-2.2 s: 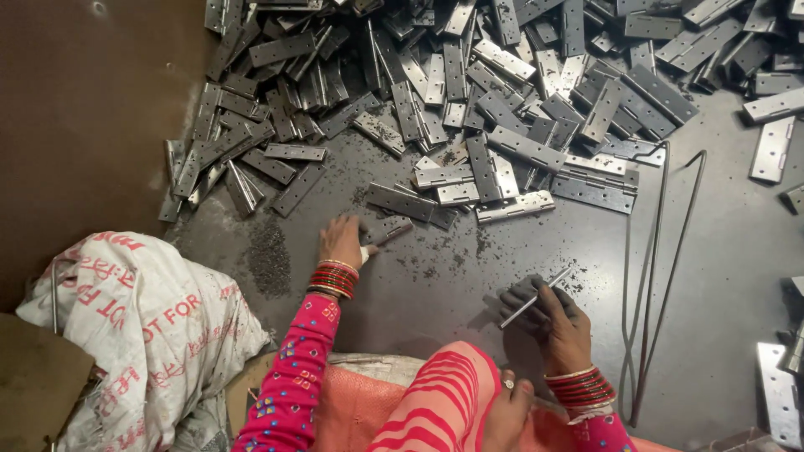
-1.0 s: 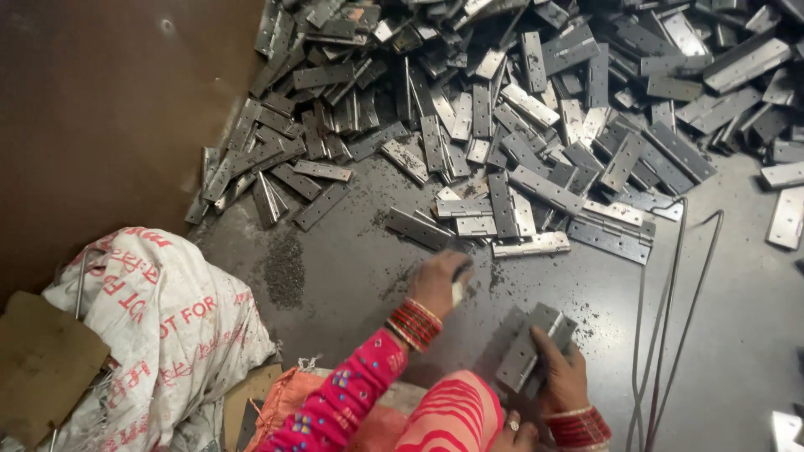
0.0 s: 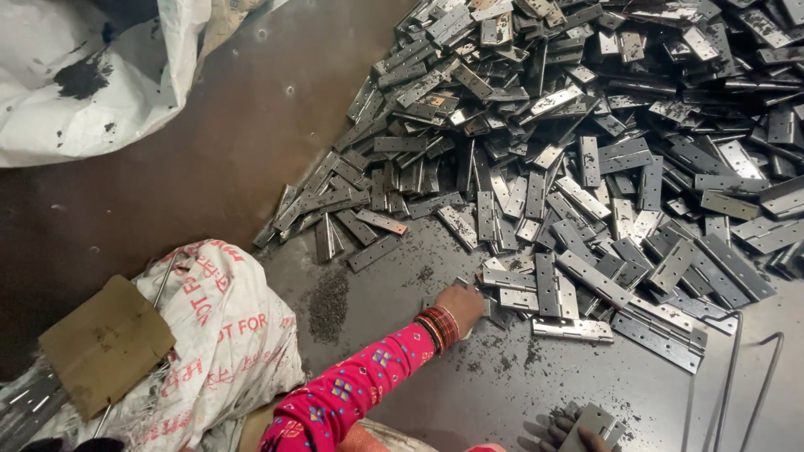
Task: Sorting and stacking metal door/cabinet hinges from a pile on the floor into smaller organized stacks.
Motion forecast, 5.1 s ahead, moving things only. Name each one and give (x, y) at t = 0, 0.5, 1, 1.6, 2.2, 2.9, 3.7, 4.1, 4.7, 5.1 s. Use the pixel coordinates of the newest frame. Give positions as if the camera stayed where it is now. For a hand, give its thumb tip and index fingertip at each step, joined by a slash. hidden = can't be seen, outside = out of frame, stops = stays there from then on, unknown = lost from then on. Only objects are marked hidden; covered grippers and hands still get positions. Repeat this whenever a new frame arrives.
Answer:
stack of steel hinges: (590, 429) (573, 445) (578, 446) (560, 426) (571, 443) (582, 438) outside outside (583, 448) outside
dark steel hinge: (481, 305) (465, 291) (469, 289) hidden hidden hidden hidden hidden hidden hidden
dark steel hinge: hidden (494, 302) (494, 302) (494, 302) (492, 304) (461, 275) hidden hidden hidden hidden
dark steel hinge: (546, 284) (546, 284) (546, 284) (546, 284) (546, 284) (546, 284) (550, 274) (554, 266) (598, 399) hidden
steel hinge: (518, 299) (518, 299) (518, 299) (518, 299) (518, 299) (518, 299) (518, 299) (518, 299) (518, 299) (537, 305)
left hand: (463, 320)/(468, 305) (468, 325)/(463, 309) (468, 306)/(460, 297) (532, 356)/(528, 341) (476, 321)/(472, 306) (443, 286)/(442, 272) (563, 322)/(561, 299) (541, 275)/(537, 269) (551, 374)/(563, 364) (532, 319)/(538, 309)
right hand: (576, 417)/(564, 401) (579, 432)/(570, 414) (579, 428)/(571, 411) (571, 414)/(560, 405) (567, 419)/(565, 414) (576, 421)/(576, 410) (593, 429)/(590, 420) (599, 429)/(596, 421) (627, 430)/(595, 412) (626, 448)/(616, 421)

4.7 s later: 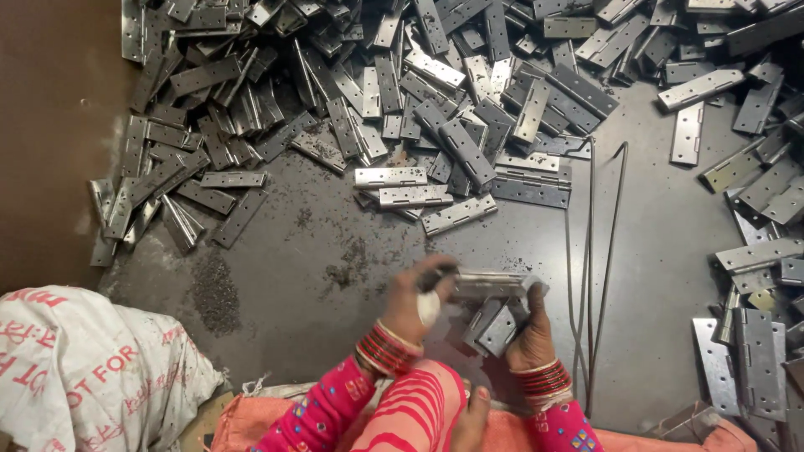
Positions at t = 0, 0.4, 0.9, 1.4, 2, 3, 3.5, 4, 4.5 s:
stack of steel hinges: (500, 320) (533, 311) (524, 312) (530, 311) (519, 314) (521, 311) (521, 314) stops
steel hinge: (413, 196) (427, 200) (428, 204) (429, 211) hidden hidden hidden hidden hidden
shiny steel hinge: (389, 177) (389, 177) (389, 177) (389, 177) (400, 179) (465, 250) hidden hidden hidden
steel hinge: hidden hidden hidden hidden (403, 208) (403, 208) (403, 212) (402, 207) (418, 241)
left hand: (445, 277)/(452, 263) (424, 219)/(426, 206) (427, 224)/(418, 207) (439, 218)/(431, 204) (402, 187)/(399, 175) (459, 255)/(455, 248) (396, 215)/(405, 197) (400, 222)/(392, 208) (422, 234)/(412, 228)
right hand: (531, 288)/(503, 282) (535, 301)/(523, 280) (525, 304)/(512, 289) (532, 298)/(517, 282) (522, 306)/(509, 291) (535, 297)/(515, 286) (528, 302)/(517, 291) (523, 302)/(512, 291) (524, 301)/(502, 288)

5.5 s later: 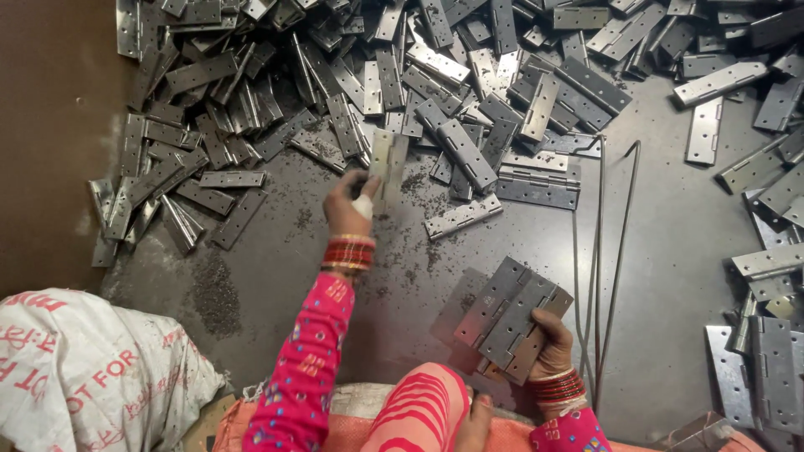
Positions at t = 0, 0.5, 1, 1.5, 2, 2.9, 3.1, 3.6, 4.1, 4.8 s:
long wire tongs: (611, 267) (611, 267) (611, 267) (611, 267) (611, 267) (633, 291) (637, 289) (622, 278) (622, 273) (629, 271)
stack of steel hinges: (513, 319) (520, 307) (565, 275) outside hidden hidden hidden hidden hidden hidden
tarnished steel hinge: (386, 172) (451, 230) hidden hidden hidden hidden hidden hidden hidden hidden
shiny folded steel hinge: (464, 216) (464, 216) (464, 216) (464, 216) (464, 216) (482, 213) (445, 233) (450, 252) (534, 300) (382, 255)
left hand: (388, 188)/(379, 186) (438, 240)/(436, 237) (479, 282)/(474, 269) (428, 252)/(418, 245) (447, 244)/(439, 235) (484, 236)/(474, 221) (454, 236)/(444, 226) (432, 238)/(447, 238) (529, 313)/(528, 298) (397, 254)/(384, 255)
right hand: (538, 313)/(520, 292) (547, 301)/(527, 281) outside outside outside (634, 326)/(634, 307) (634, 323)/(635, 304) (608, 316)/(616, 298) (596, 315)/(623, 305) (603, 308)/(624, 307)

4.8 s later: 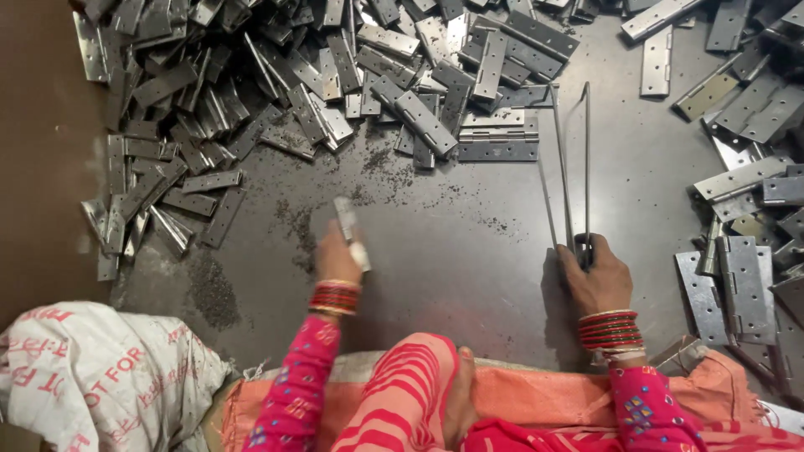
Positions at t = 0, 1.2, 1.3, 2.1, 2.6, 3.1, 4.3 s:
long wire tongs: (574, 207) (580, 214) (565, 199) (387, 123) (412, 16) (442, 110) (428, 162)
shiny folded steel hinge: (350, 234) (274, 243) (285, 243) (342, 253) (343, 254) (346, 252) (340, 257)
left hand: (362, 229)/(350, 232) (282, 235)/(271, 241) (289, 234)/(284, 243) (333, 246)/(322, 256) (333, 245)/(323, 254) (339, 246)/(328, 252) (333, 248)/(320, 253)
right hand: (561, 249)/(581, 245) (569, 286)/(587, 270) (558, 271)/(576, 250) (419, 181)/(419, 160) (432, 74)/(436, 57) (466, 180)/(476, 159) (440, 220)/(451, 194)

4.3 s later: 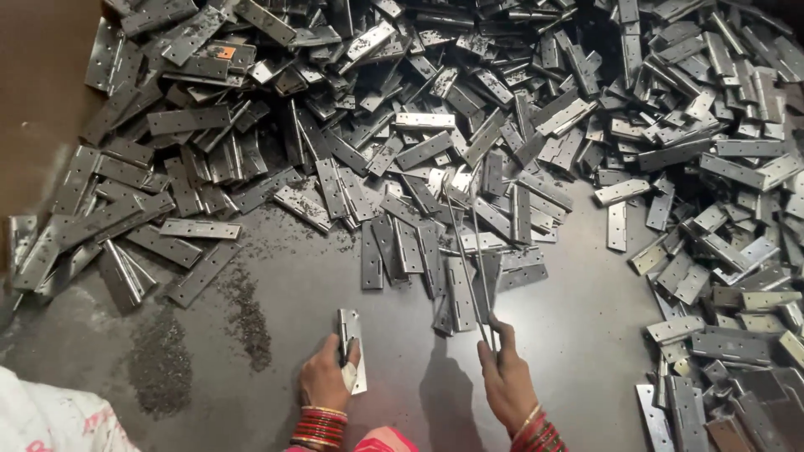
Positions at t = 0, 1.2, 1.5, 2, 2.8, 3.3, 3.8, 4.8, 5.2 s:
long wire tongs: (475, 276) (423, 230) (395, 237) (476, 326) (591, 317) stops
shiny folded steel hinge: (352, 350) (356, 341) (358, 342) (355, 341) (394, 296) hidden hidden hidden hidden
bundle of folded steel hinges: hidden hidden hidden hidden (462, 291) (452, 297) (453, 332) (402, 335) (380, 325)
left hand: (356, 342)/(338, 344) (361, 333)/(345, 341) (362, 332)/(346, 338) (362, 335)/(343, 340) (411, 307)/(392, 308) (434, 297)/(400, 286) (451, 344)/(424, 308) (404, 369)/(396, 324) (380, 350)/(370, 300)
right hand: (483, 335)/(494, 311) (445, 297)/(450, 270) (414, 283)/(420, 253) (477, 382)/(483, 350) (445, 288)/(488, 294) (450, 292)/(470, 296) (455, 336)/(458, 319) (413, 359)/(413, 326) (400, 346)/(404, 304)

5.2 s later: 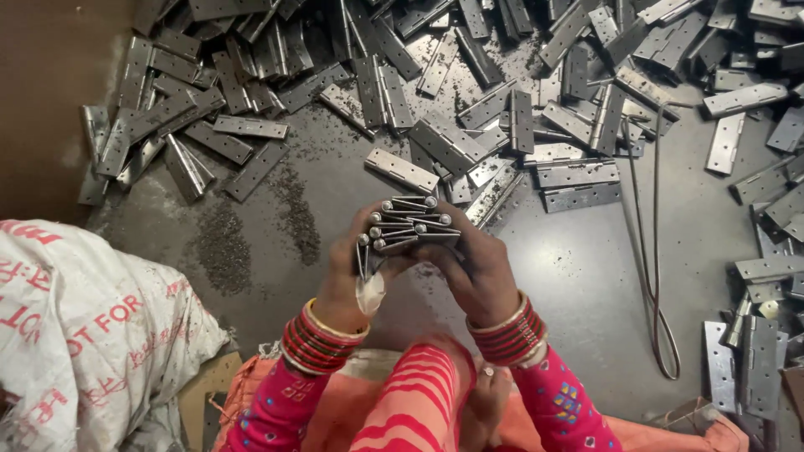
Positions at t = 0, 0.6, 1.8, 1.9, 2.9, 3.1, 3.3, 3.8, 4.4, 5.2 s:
bundle of folded steel hinges: (406, 229) (391, 244) (480, 271) (543, 286) hidden hidden hidden hidden hidden hidden
steel hinge: (428, 233) (428, 233) (428, 233) (428, 233) (428, 233) (440, 249) (437, 264) hidden hidden hidden
small bunch of steel hinges: (402, 171) (402, 171) (402, 171) (402, 171) (402, 171) (402, 171) (402, 171) (400, 179) (362, 228) (358, 240)
left hand: (403, 250)/(397, 203) (402, 272)/(387, 231) (520, 307)/(501, 262) (583, 336)/(575, 282) (431, 240)/(444, 212) (423, 253)/(428, 226) (425, 270)/(419, 249) (389, 188)/(399, 162) (362, 208)/(373, 212) (349, 222)/(355, 216)
right hand: (425, 251)/(433, 210) (407, 262)/(408, 229) outside outside outside (609, 272)/(623, 255) (504, 280)/(516, 253) (445, 192)/(458, 188) (401, 159)/(426, 150) (429, 189)/(433, 165)

